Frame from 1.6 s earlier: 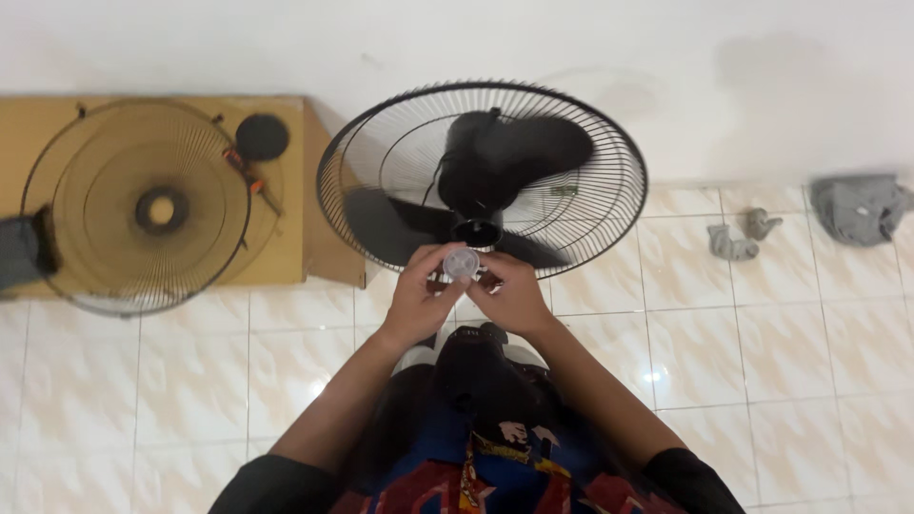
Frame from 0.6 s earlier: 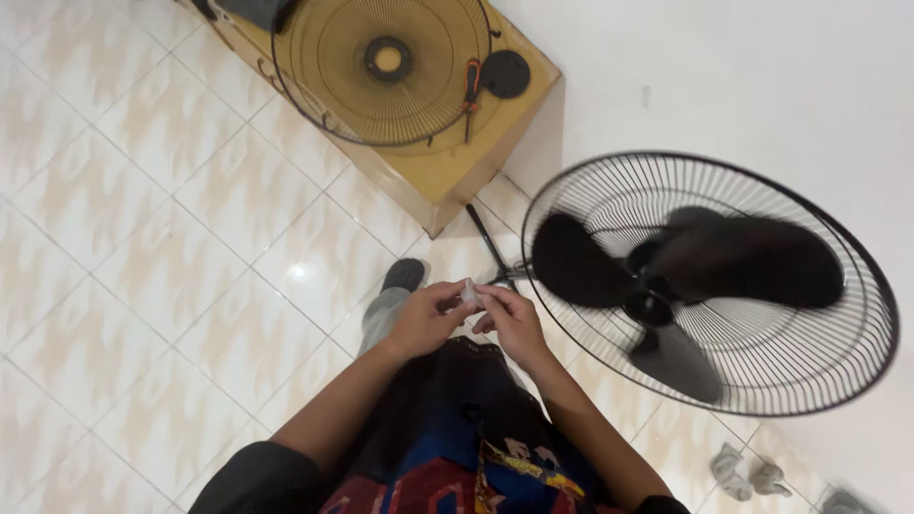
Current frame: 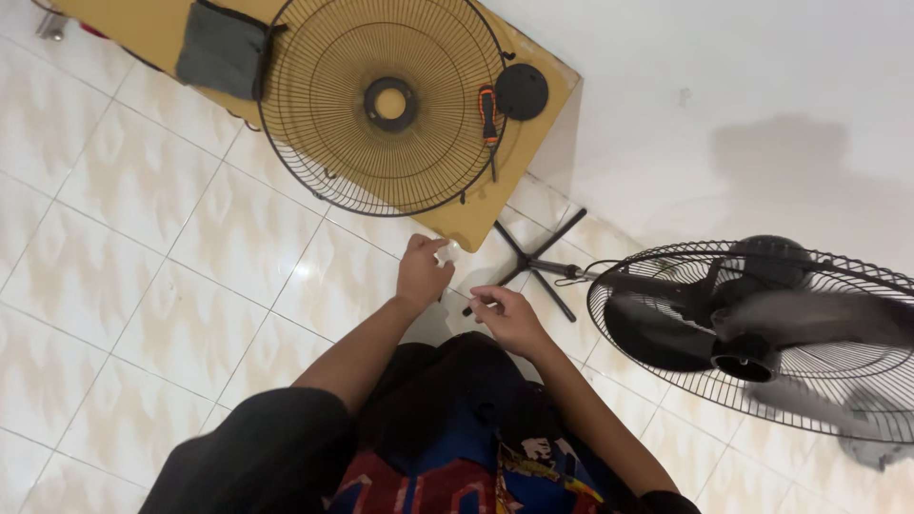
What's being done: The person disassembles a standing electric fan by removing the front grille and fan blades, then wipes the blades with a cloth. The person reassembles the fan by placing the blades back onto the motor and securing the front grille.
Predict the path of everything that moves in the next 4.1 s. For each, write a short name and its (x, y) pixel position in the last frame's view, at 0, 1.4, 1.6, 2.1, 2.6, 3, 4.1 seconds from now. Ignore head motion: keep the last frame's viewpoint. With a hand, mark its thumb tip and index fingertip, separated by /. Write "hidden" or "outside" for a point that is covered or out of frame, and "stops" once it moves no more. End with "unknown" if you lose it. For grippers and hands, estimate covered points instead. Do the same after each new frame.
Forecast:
small clear plastic blade nut: (446, 254) (434, 202) stops
black three-blade fan propeller: (743, 353) (716, 288) (718, 287) (708, 285) (735, 294) (733, 297) (683, 329)
left hand: (451, 263)/(447, 242) (643, 308)/(645, 290) (672, 315)/(680, 279) (703, 300)/(694, 278) (710, 305)/(727, 272) (711, 306)/(728, 284) (663, 341)/(686, 320)
right hand: (474, 306)/(471, 295) (693, 315)/(702, 297) (694, 312)/(703, 295) (696, 290)/(683, 282) (745, 316)/(784, 294) (723, 313)/(731, 292) (676, 354)/(682, 332)

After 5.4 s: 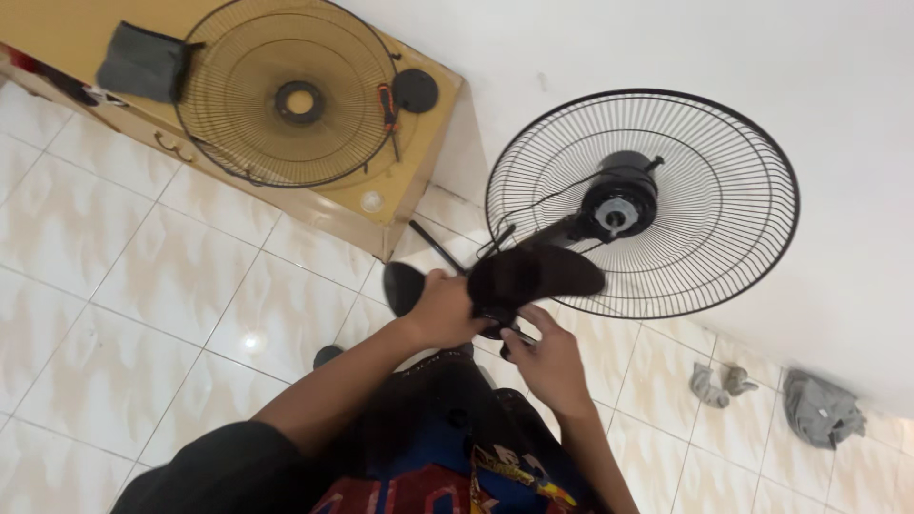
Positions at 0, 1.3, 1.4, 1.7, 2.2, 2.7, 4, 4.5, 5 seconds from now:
black three-blade fan propeller: (493, 303) (125, 311) (103, 305) (44, 292) (16, 269) (8, 252) outside outside outside
dark gray wiping cloth: (146, 63) (146, 63) (146, 63) (146, 63) (244, 117) (157, 98) (65, 198) (168, 90) (78, 223)
left hand: (491, 325)/(493, 305) (166, 345)/(87, 327) (123, 331)/(42, 315) (94, 316)/(21, 299) (69, 301)/outside (54, 291)/outside (18, 281)/outside outside (26, 270)/outside
right hand: (503, 331)/(516, 307) (248, 242)/(246, 236) (243, 228)/(248, 228) (227, 173)/(237, 168) (255, 163)/(243, 138) (197, 132)/(185, 112) (134, 261)/(73, 251) (199, 104)/(184, 63) (154, 268)/(100, 255)

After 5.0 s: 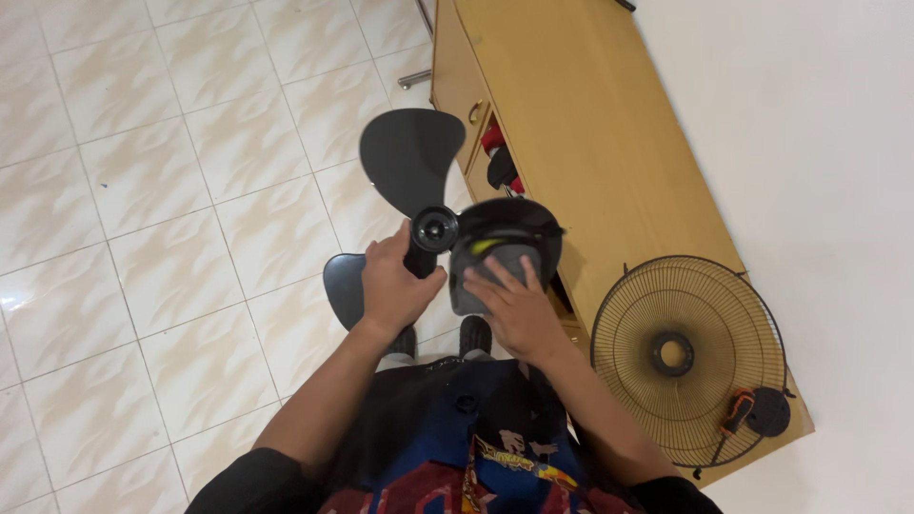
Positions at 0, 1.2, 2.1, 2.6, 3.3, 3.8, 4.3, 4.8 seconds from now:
black three-blade fan propeller: (434, 228) (447, 242) (435, 237) (451, 237) (479, 261) (475, 269) (455, 274) (457, 279)
dark gray wiping cloth: (493, 268) (486, 267) (481, 294) (483, 300) (506, 246) (505, 266) (508, 283) (481, 293)
left hand: (439, 271)/(412, 220) (445, 287)/(422, 230) (433, 278)/(410, 222) (447, 281)/(425, 222) (457, 293)/(464, 244) (454, 301)/(464, 246) (445, 281)/(445, 265) (458, 293)/(456, 280)
right hand: (487, 314)/(471, 284) (489, 295)/(495, 253) (515, 311)/(488, 279) (515, 312)/(491, 285) (512, 270)/(520, 229) (499, 287)/(503, 264) (499, 296)/(503, 269) (479, 304)/(474, 272)

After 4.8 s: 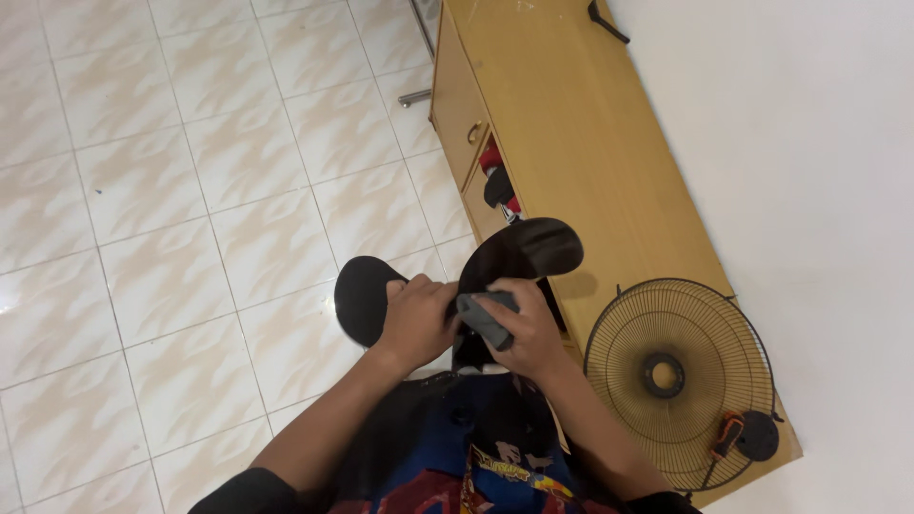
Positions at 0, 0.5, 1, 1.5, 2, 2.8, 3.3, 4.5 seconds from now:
black three-blade fan propeller: (460, 300) (459, 312) (450, 304) (465, 328) (470, 329) (483, 336) (481, 337) (458, 322)
dark gray wiping cloth: (487, 317) (475, 322) (520, 319) (510, 314) (506, 349) (543, 335) (532, 347) (579, 361)
left hand: (460, 314)/(459, 301) (477, 349)/(465, 318) (456, 316)/(448, 295) (476, 337)/(452, 328) (476, 345)/(470, 321) (492, 349)/(475, 330) (490, 354)/(470, 336) (460, 354)/(457, 309)
right hand: (480, 325)/(476, 294) (481, 332)/(473, 294) (520, 326)/(517, 299) (503, 338)/(509, 305) (509, 335)/(509, 315) (538, 312)/(540, 298) (529, 316)/(531, 304) (558, 334)/(557, 321)

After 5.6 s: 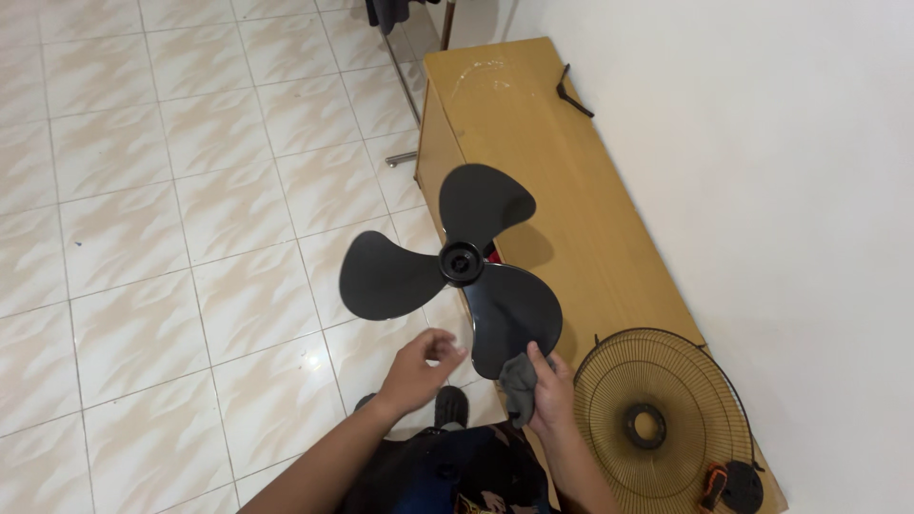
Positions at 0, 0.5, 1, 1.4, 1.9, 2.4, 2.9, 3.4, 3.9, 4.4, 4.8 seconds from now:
black three-blade fan propeller: (460, 263) (399, 280) (461, 317) (437, 299) (428, 288) (480, 355) (526, 400) (575, 481) (601, 504) outside outside
dark gray wiping cloth: (518, 388) (489, 412) (489, 368) (483, 372) (526, 366) (512, 357) (558, 409) outside outside outside outside
left hand: (463, 353)/(456, 341) (387, 294)/(416, 299) (451, 336)/(456, 332) (423, 314)/(432, 319) (431, 303)/(412, 300) (496, 391)/(453, 362) (541, 438)/(508, 402) (589, 506)/(579, 480) outside/(594, 497) outside/(497, 513) outside
right hand: (534, 344)/(526, 354) (471, 386)/(473, 380) (475, 345)/(487, 321) (463, 353)/(471, 332) (515, 352)/(529, 330) (504, 345)/(515, 332) (551, 395)/(571, 388) (615, 507)/(643, 500) outside outside outside

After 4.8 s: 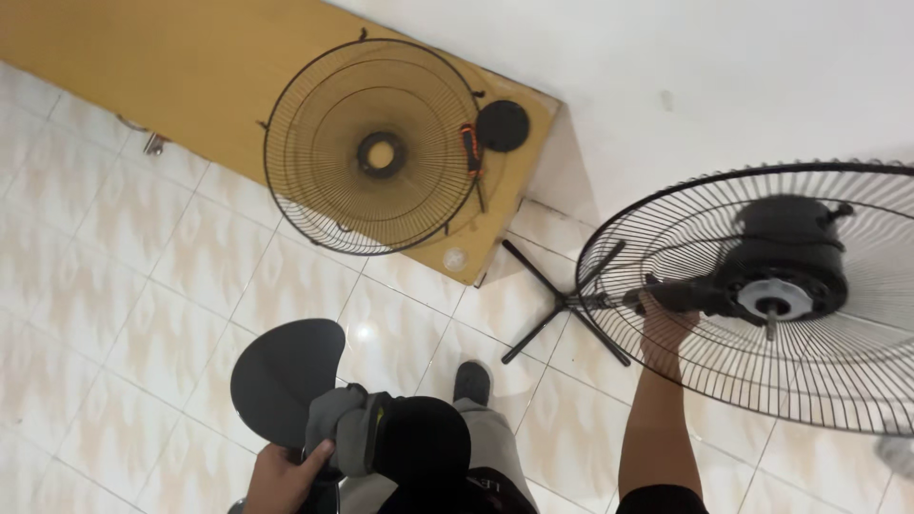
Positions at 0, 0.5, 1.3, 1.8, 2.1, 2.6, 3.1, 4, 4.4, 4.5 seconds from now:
black three-blade fan propeller: (328, 431) (298, 434) outside outside outside outside outside outside (8, 456) (22, 438)
dark gray wiping cloth: (347, 428) (317, 408) outside outside outside (23, 511) (31, 489) (7, 459) (28, 428) (47, 411)
black standing fan with rear grille: (783, 271) (693, 279) (287, 301) outside outside outside outside outside stops
left hand: (328, 443)/(319, 431) (298, 434)/(287, 433) outside outside outside outside (24, 511)/outside outside/(1, 488) (16, 457)/(20, 449) (38, 441)/(37, 437)
right hand: (667, 285)/(678, 278) (585, 329)/(609, 304) (363, 358)/(367, 331) (160, 353)/(139, 310) (127, 339)/(104, 302) (55, 297)/(43, 260) outside (89, 319)/(110, 299) (129, 316)/(132, 310) (130, 314)/(138, 311)

